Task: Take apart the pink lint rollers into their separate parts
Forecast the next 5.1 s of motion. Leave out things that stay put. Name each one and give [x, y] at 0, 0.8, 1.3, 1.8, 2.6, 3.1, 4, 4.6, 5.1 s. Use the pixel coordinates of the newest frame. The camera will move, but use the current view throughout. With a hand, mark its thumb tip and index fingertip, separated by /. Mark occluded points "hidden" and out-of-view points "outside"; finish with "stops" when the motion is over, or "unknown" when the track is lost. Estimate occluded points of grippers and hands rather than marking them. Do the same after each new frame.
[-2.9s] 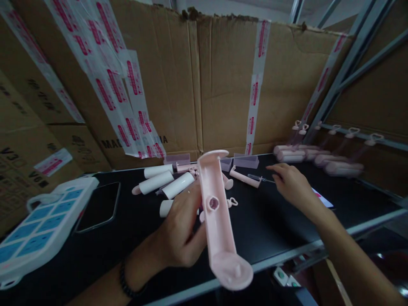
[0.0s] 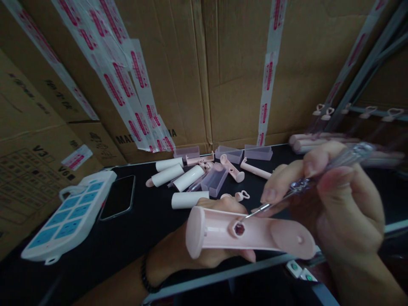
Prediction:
pink roller frame: [247, 232] [250, 230] [237, 208] [264, 165] [256, 185] stops
clear purple roller handle: hidden hidden hidden [218, 198] [202, 163] [227, 190] [236, 203] [235, 214] [236, 212]
pink handle cap with heart loop: hidden hidden hidden hidden [235, 170] [245, 187] [243, 201] [244, 213] [245, 209]
clear-handled screwdriver: hidden hidden [305, 177] [295, 172] [287, 165] [269, 180] [258, 203] [260, 230] [262, 217]
left hand: [266, 258]/[244, 243] [269, 260]/[240, 254] [249, 229]/[248, 215] [232, 203]/[235, 195] [199, 157]/[190, 157] [231, 195]/[225, 187] [242, 206]/[231, 203] [245, 223]/[233, 211] [252, 217]/[231, 209]
right hand: [338, 170]/[316, 177] [339, 243]/[313, 223] unknown

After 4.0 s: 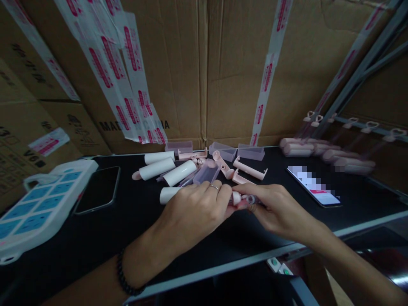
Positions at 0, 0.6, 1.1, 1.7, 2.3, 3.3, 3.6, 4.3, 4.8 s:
clear purple roller handle: [228, 201] [227, 211] [228, 209] [225, 206] hidden hidden hidden [196, 217] hidden
pink handle cap with heart loop: [237, 198] [236, 210] [237, 206] [242, 204] hidden [238, 203] stops
clear-handled screwdriver: [252, 201] [253, 227] [256, 214] [263, 211] [236, 194] [273, 185] [273, 185] hidden hidden
pink roller frame with clear handle: [298, 148] [298, 148] [298, 148] [298, 148] [298, 148] [298, 148] [306, 145] [251, 200] [260, 188]
translucent purple roller cover: [298, 152] [298, 152] [298, 152] [298, 152] [298, 152] [298, 152] [304, 149] [238, 215] [216, 194]
white lint paper roll: hidden hidden hidden hidden hidden hidden hidden [238, 211] [244, 188]
left hand: [235, 203]/[224, 200] [237, 220]/[225, 209] [244, 214]/[223, 206] [239, 223]/[228, 211] [219, 212]/[227, 202] [223, 194]/[227, 193] [218, 189]/[218, 193] [192, 155]/[224, 166] [230, 188]/[216, 164]
right hand: [246, 204]/[230, 201] [253, 210]/[229, 206] [253, 211]/[232, 208] [252, 209]/[235, 198] [235, 199]/[237, 194] [302, 132]/[308, 128] [308, 123]/[313, 120] [271, 168]/[272, 172] [309, 172]/[299, 178]

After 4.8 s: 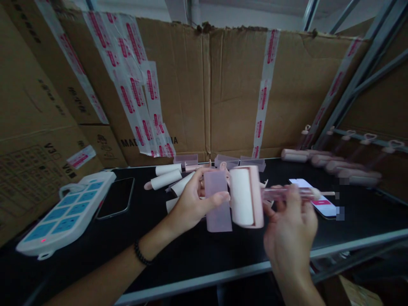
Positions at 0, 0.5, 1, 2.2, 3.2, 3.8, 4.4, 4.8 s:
pink roller frame with clear handle: [256, 196] [287, 209] [258, 205] [244, 191] [251, 193] [244, 188] [229, 194] [229, 195]
translucent purple roller cover: [217, 201] [219, 225] [208, 210] hidden hidden hidden hidden [215, 215]
white lint paper roll: [242, 196] [272, 218] [248, 217] [231, 206] [233, 196] [227, 194] [215, 181] [202, 178]
round pink roll end cap: hidden hidden hidden hidden hidden [238, 189] [217, 166] [200, 163]
left hand: [228, 195]/[218, 175] [213, 234]/[208, 211] [204, 220]/[200, 194] [239, 213]/[242, 188] [246, 207]/[240, 186] [235, 203]/[229, 188] [236, 185]/[228, 173] [220, 175]/[210, 174]
right hand: [294, 182]/[289, 188] [310, 179]/[308, 185] [273, 177]/[268, 175] [263, 227]/[247, 216] [259, 206]/[245, 186] [255, 197]/[242, 177] [233, 172]/[224, 163] [235, 167]/[229, 167]

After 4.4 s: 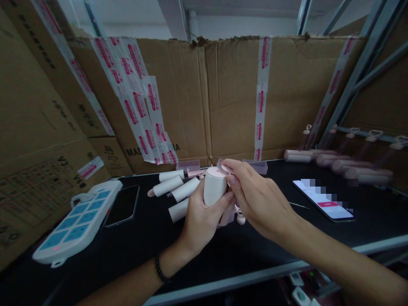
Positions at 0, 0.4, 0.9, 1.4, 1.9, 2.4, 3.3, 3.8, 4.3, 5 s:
pink roller frame with clear handle: [228, 200] [229, 200] [255, 180] stops
white lint paper roll: [214, 187] [201, 185] [204, 185] [195, 181] [181, 180] [177, 179] [240, 219] [234, 211] [231, 209] [231, 210]
round pink roll end cap: hidden hidden [205, 223] [205, 223] [205, 223] [202, 230] [231, 223] [251, 217] stops
round pink roll end cap: [215, 173] [199, 170] [202, 164] [190, 160] hidden hidden [249, 207] [254, 205] [249, 202] [248, 203]
left hand: [234, 190]/[227, 178] [219, 181]/[209, 180] [208, 177]/[210, 180] [191, 168]/[206, 177] [174, 169]/[186, 172] [170, 170]/[182, 173] [248, 229]/[247, 217] [242, 224]/[245, 197] [235, 217]/[241, 192] [234, 217]/[241, 193]
right hand: [229, 178]/[222, 168] [233, 173]/[228, 172] [265, 159]/[268, 162] unknown

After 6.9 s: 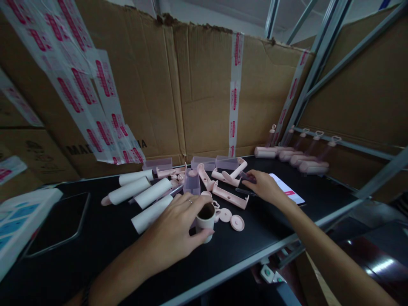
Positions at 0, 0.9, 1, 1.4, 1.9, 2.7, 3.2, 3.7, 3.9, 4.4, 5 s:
clear-handled screwdriver: [246, 192] [246, 192] [246, 192] [242, 193] [264, 134] [200, 169] [209, 157] [198, 159] [198, 158] [192, 157] [191, 158]
pink roller frame with clear handle: [233, 177] [149, 239] [142, 246] [160, 218] [171, 183] [170, 186] [177, 186] [176, 192] stops
left hand: [206, 227]/[215, 205] [194, 236]/[212, 223] [186, 248]/[209, 233] [174, 205]/[175, 190] [178, 189]/[178, 173] [175, 193]/[180, 176] [176, 198]/[182, 185] [176, 203]/[181, 199] [179, 201]/[185, 193] [178, 208]/[186, 194] [180, 210]/[183, 206]
right hand: [246, 181]/[246, 178] [245, 199]/[241, 195] [252, 190]/[247, 186] [249, 193]/[248, 194] [251, 135]/[248, 142] [213, 175]/[211, 174] [212, 168]/[218, 164] [208, 178]/[218, 165] [210, 177]/[218, 168] [211, 173]/[215, 166] [211, 174]/[216, 166]

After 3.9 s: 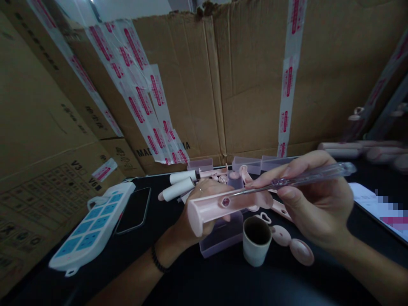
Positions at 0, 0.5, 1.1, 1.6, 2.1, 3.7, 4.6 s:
clear-handled screwdriver: [293, 179] [290, 178] [287, 177] [288, 176] [286, 175] [302, 174] [316, 189]
pink roller frame with clear handle: [228, 204] [229, 207] [230, 208] [230, 208] [230, 208] [238, 223] [233, 217]
left hand: [228, 212]/[233, 201] [229, 223]/[235, 203] [231, 227]/[231, 217] [231, 228]/[229, 224] [232, 227]/[231, 224] [249, 242]/[233, 227] [239, 237]/[235, 232]
right hand: [275, 191]/[290, 179] [277, 186]/[285, 175] [277, 186]/[286, 176] [277, 185]/[285, 173] [277, 183]/[284, 172] [282, 189]/[290, 178] [300, 202]/[318, 184]

